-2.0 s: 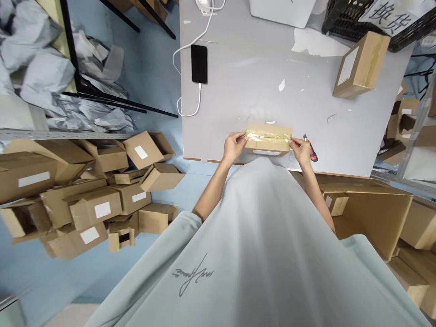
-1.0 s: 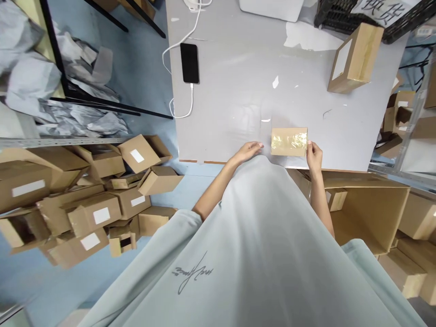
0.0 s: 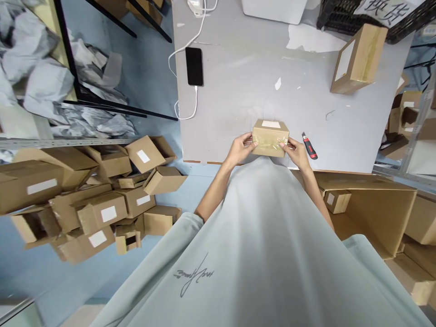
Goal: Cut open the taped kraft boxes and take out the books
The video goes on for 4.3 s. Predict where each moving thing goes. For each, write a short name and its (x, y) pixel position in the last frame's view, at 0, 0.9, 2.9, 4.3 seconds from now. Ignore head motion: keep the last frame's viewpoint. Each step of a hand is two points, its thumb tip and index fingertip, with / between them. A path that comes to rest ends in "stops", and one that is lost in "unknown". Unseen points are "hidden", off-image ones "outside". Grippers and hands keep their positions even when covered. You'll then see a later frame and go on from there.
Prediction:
small taped kraft box: (270, 139) (271, 133) (269, 122) (270, 129)
red and black utility knife: (309, 146) (309, 146) (305, 140) (272, 126)
left hand: (257, 143)/(257, 134) (262, 125)/(259, 117) (256, 134)/(249, 116) (258, 137)/(259, 119)
right hand: (280, 144)/(279, 137) (281, 128)/(280, 126) (304, 145)/(306, 143) (272, 128)/(278, 127)

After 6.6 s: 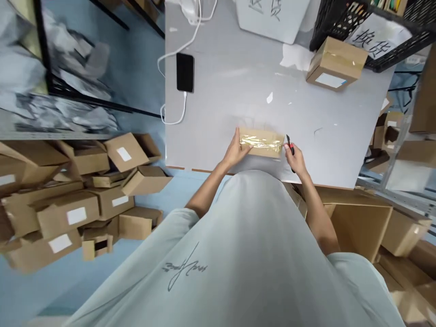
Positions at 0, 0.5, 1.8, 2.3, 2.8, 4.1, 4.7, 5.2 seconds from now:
small taped kraft box: (261, 143) (259, 141) (263, 142) (260, 144) (252, 145) (257, 149) (257, 154) (258, 154)
red and black utility knife: (286, 132) (256, 147) (294, 148) (284, 154) (292, 165) (262, 160) (251, 165) (244, 165)
left hand: (253, 146)/(238, 126) (243, 148)/(246, 129) (245, 146)/(248, 129) (246, 142)/(245, 128) (237, 138)/(235, 127) (241, 143)/(242, 140) stops

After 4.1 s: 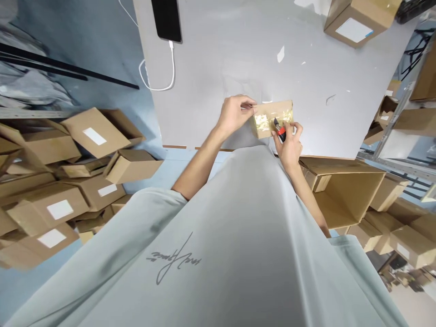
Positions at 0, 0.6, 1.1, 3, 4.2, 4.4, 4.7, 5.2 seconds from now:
small taped kraft box: (273, 118) (273, 124) (273, 124) (274, 126) (276, 124) (274, 125) stops
red and black utility knife: (280, 131) (272, 136) (265, 135) (255, 135) (295, 132) (292, 131) (294, 141) (293, 136)
left hand: (257, 111)/(257, 107) (257, 113)/(259, 108) (255, 111)/(256, 107) (257, 116)/(257, 114) (294, 135)/(292, 130) (292, 136)/(290, 132) stops
right hand: (274, 132)/(282, 122) (265, 134)/(267, 134) (257, 132)/(258, 124) (257, 146)/(256, 139) (292, 138)/(298, 128) (293, 139)/(296, 130) (295, 150)/(297, 140) (294, 143)/(297, 134)

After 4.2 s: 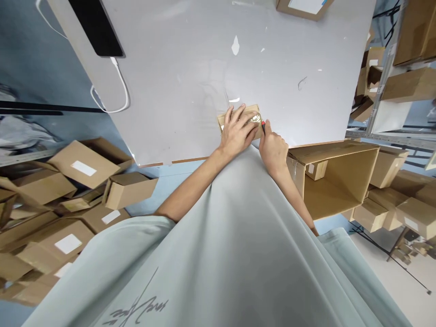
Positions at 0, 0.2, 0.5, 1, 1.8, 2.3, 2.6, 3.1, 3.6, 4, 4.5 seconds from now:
small taped kraft box: (240, 122) (239, 123) (241, 125) (241, 126) (224, 129) (238, 125) (236, 125) (234, 122) (234, 121) (223, 124) (258, 123)
red and black utility knife: (264, 126) (260, 126) (265, 137) (263, 131) (265, 124) (257, 124) (251, 123) (229, 126) (267, 120) (270, 120) (281, 114)
left hand: (261, 130)/(261, 125) (260, 131)/(259, 128) (260, 133)/(260, 129) (260, 132)/(262, 129) (232, 143)/(223, 127) (220, 136)/(213, 127) (222, 136)/(214, 119) (222, 134)/(215, 116) (218, 133)/(214, 115) (200, 130)/(193, 117) (244, 131)/(241, 120)
right hand: (260, 133)/(267, 121) (261, 135)/(265, 123) (267, 146)/(269, 134) (264, 138)/(267, 127) (263, 127)/(260, 128) unknown

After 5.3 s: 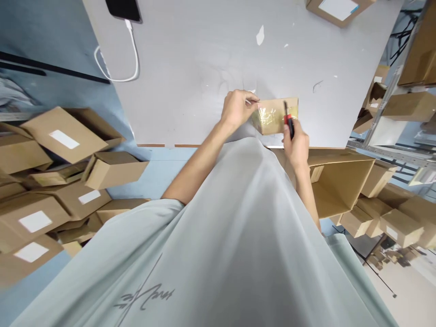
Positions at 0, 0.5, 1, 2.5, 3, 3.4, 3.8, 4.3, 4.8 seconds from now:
small taped kraft box: (277, 115) (275, 115) hidden (291, 117) (291, 115) (290, 119) (285, 117) (252, 117) (251, 114)
red and black utility knife: (289, 123) (263, 124) (260, 121) (324, 132) (323, 122) (315, 133) (325, 138) (300, 123) (312, 130)
right hand: (282, 125)/(284, 113) (260, 128)/(264, 115) (262, 123)/(263, 122) (302, 134)/(299, 126) (294, 125)/(297, 120) (300, 140)/(296, 138) (308, 141)/(306, 135) (288, 128)/(290, 121) (270, 115)/(270, 111)

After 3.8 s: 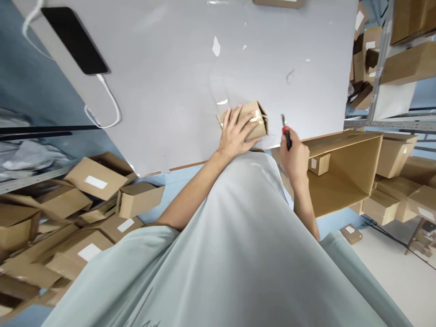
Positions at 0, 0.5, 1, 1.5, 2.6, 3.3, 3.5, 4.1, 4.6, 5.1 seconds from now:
small taped kraft box: (244, 122) (212, 130) (210, 127) (216, 129) (218, 130) (139, 126) (139, 126) (139, 126) (139, 126) hidden
red and black utility knife: (286, 134) (272, 120) (266, 130) stops
translucent plastic bag: hidden hidden (220, 129) (223, 125) (216, 124) (224, 121) (227, 124) (230, 130) (220, 123) hidden
small colorful book: hidden hidden hidden hidden hidden (212, 124) (213, 125) (197, 142) (153, 136) (200, 142)
left hand: (261, 140)/(260, 124) (197, 151)/(192, 137) (202, 133)/(199, 137) (212, 147)/(206, 132) (203, 141)/(191, 121) (193, 135)/(194, 121) (202, 142)/(199, 125) (182, 145)/(193, 142) (135, 144)/(147, 139) (182, 148)/(189, 142)
right hand: (284, 137)/(284, 131) (270, 126)/(272, 118) (240, 120)/(242, 115) (231, 93)/(234, 91) (217, 134)/(217, 133) (229, 133)/(239, 134) (232, 134)/(241, 135) (236, 138)/(242, 143) (236, 132)/(229, 131) unknown

